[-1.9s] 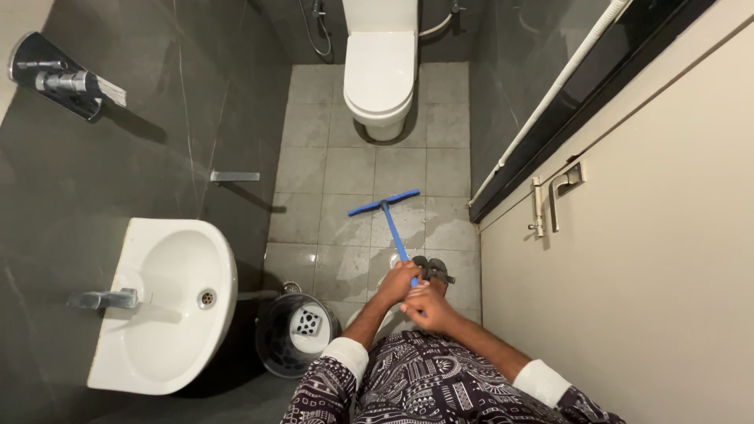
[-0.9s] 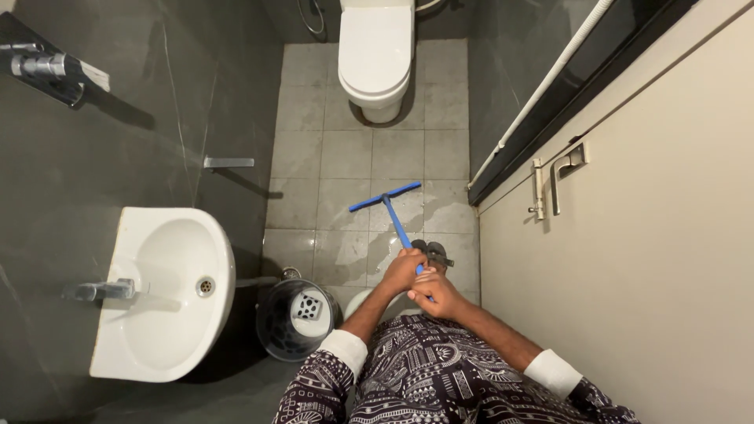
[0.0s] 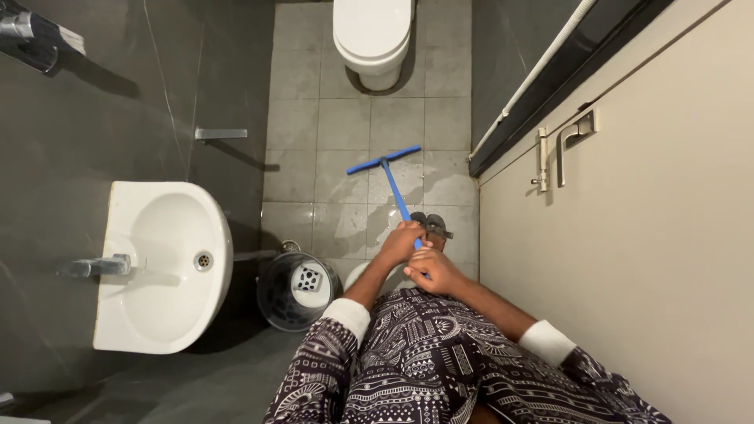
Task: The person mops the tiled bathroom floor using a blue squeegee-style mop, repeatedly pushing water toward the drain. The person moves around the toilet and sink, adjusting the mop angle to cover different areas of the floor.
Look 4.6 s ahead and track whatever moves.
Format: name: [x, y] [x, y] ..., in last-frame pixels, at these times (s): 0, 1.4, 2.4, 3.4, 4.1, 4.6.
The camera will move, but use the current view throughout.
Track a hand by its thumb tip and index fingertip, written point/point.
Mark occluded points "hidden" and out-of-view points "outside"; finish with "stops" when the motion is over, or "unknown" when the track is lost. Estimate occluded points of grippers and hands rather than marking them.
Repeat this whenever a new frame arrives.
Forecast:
blue squeegee mop: [396, 190] [401, 187] [409, 188] [412, 184] [414, 190] [412, 179]
left hand: [425, 248]/[421, 242] [429, 250]/[425, 243] [433, 245]/[430, 238] [432, 249]/[428, 241] [441, 239]/[434, 237] [434, 237]/[429, 233]
right hand: [406, 269]/[421, 276] [412, 266]/[427, 275] [411, 262]/[424, 271] [410, 266]/[425, 275] [418, 257]/[434, 269] [410, 263]/[426, 270]

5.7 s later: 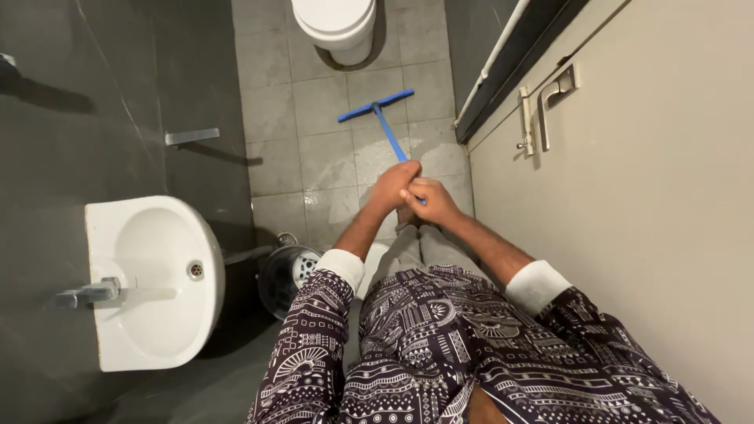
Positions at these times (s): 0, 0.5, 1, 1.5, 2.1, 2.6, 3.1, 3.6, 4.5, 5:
blue squeegee mop: [390, 134] [383, 133] [358, 146] [344, 181] [322, 185] [305, 195] [286, 203] [288, 205] [329, 204] [353, 202]
left hand: [421, 184]/[418, 177] [415, 181]/[413, 185] [412, 184]/[413, 181] [407, 198]/[408, 187] [398, 210]/[394, 195] [380, 216]/[380, 206] [356, 221]/[354, 212] [366, 216]/[364, 205] [421, 228]/[419, 215] [448, 233]/[450, 222]
right hand: [402, 194]/[420, 203] [400, 201]/[411, 204] [415, 192]/[420, 183] [405, 197]/[413, 189] [391, 213]/[393, 199] [382, 219]/[378, 207] [360, 227]/[360, 219] [365, 219]/[361, 212] [419, 237]/[417, 228] [441, 251]/[438, 238]

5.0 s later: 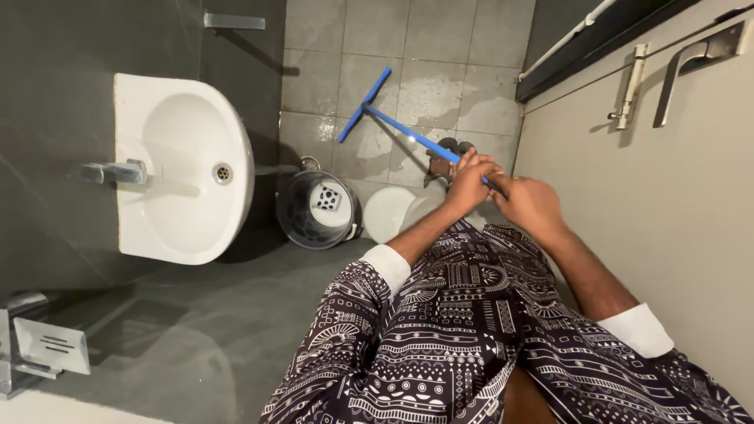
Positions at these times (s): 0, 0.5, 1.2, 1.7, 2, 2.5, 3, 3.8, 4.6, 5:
blue squeegee mop: [406, 132] [400, 130] [427, 129] [412, 128] [401, 139] [456, 130] [448, 132] [472, 132] [429, 135] [456, 148]
left hand: [494, 185]/[500, 174] [474, 188]/[480, 178] [486, 152]/[494, 139] [464, 144]/[470, 125] [457, 157]/[458, 146] [513, 150]/[523, 137] [503, 155]/[508, 145] [528, 165]/[540, 151] [476, 171]/[482, 157] [514, 174]/[522, 160]
right hand: [497, 197]/[495, 184] [472, 201]/[476, 191] [510, 160]/[507, 144] [481, 134]/[484, 125] [484, 154]/[482, 143] [542, 148]/[541, 140] [522, 152]/[515, 144] [554, 162]/[547, 152] [499, 175]/[492, 162] [544, 175]/[537, 162]

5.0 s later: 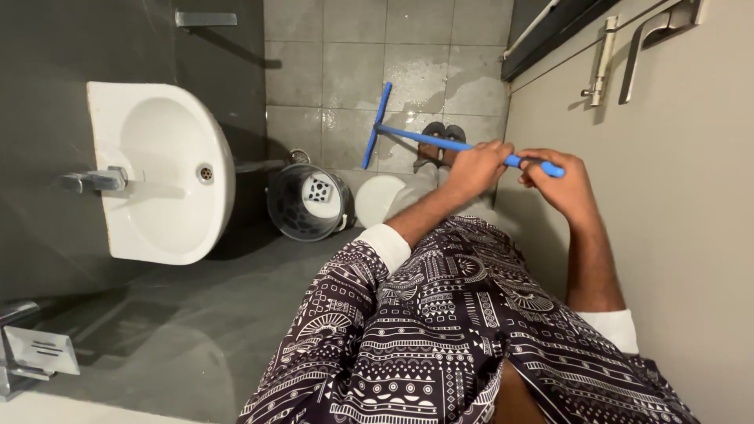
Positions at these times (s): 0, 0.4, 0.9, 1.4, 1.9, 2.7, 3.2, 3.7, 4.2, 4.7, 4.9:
blue squeegee mop: [441, 143] [451, 134] [437, 106] [435, 125] [461, 119] [440, 118] [462, 126] [450, 128] [393, 123] [390, 129] [380, 124]
left hand: [501, 165]/[509, 150] [507, 163]/[521, 147] [487, 144]/[497, 130] [492, 149]/[496, 141] [514, 150]/[529, 133] [497, 153]/[505, 143] [520, 156]/[536, 144] [496, 162]/[506, 147] [435, 165]/[439, 155] [442, 158]/[442, 151] [429, 158]/[428, 150]
right hand: [528, 168]/[522, 154] [535, 167]/[528, 158] [508, 145]/[502, 137] [519, 148]/[511, 139] [542, 151]/[535, 143] [525, 158]/[518, 149] [551, 154]/[542, 150] [517, 167]/[509, 162] [459, 191]/[455, 176] [468, 169]/[463, 150] [453, 169]/[447, 152]

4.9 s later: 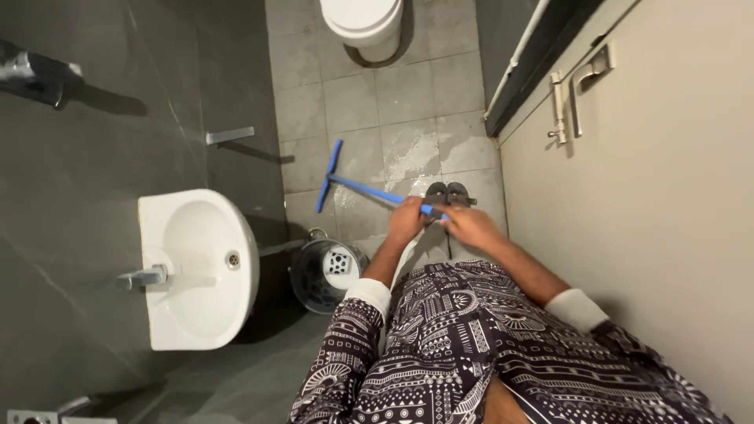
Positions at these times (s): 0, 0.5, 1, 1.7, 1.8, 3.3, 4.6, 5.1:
blue squeegee mop: [373, 192] [379, 205] [367, 208] [373, 204] [366, 206] [393, 199] [376, 203] [403, 201]
left hand: [423, 214]/[421, 208] [434, 215]/[431, 197] [425, 221]/[425, 210] [433, 215]/[437, 201] [423, 220]/[426, 207] [448, 208]/[452, 195] [423, 218]/[426, 207] [456, 207]/[458, 195]
right hand: [445, 222]/[437, 208] [446, 214]/[440, 199] [443, 219]/[438, 207] [454, 215]/[454, 207] [443, 221]/[443, 212] [471, 206]/[469, 192] [507, 159]/[516, 152] [530, 151]/[553, 130]

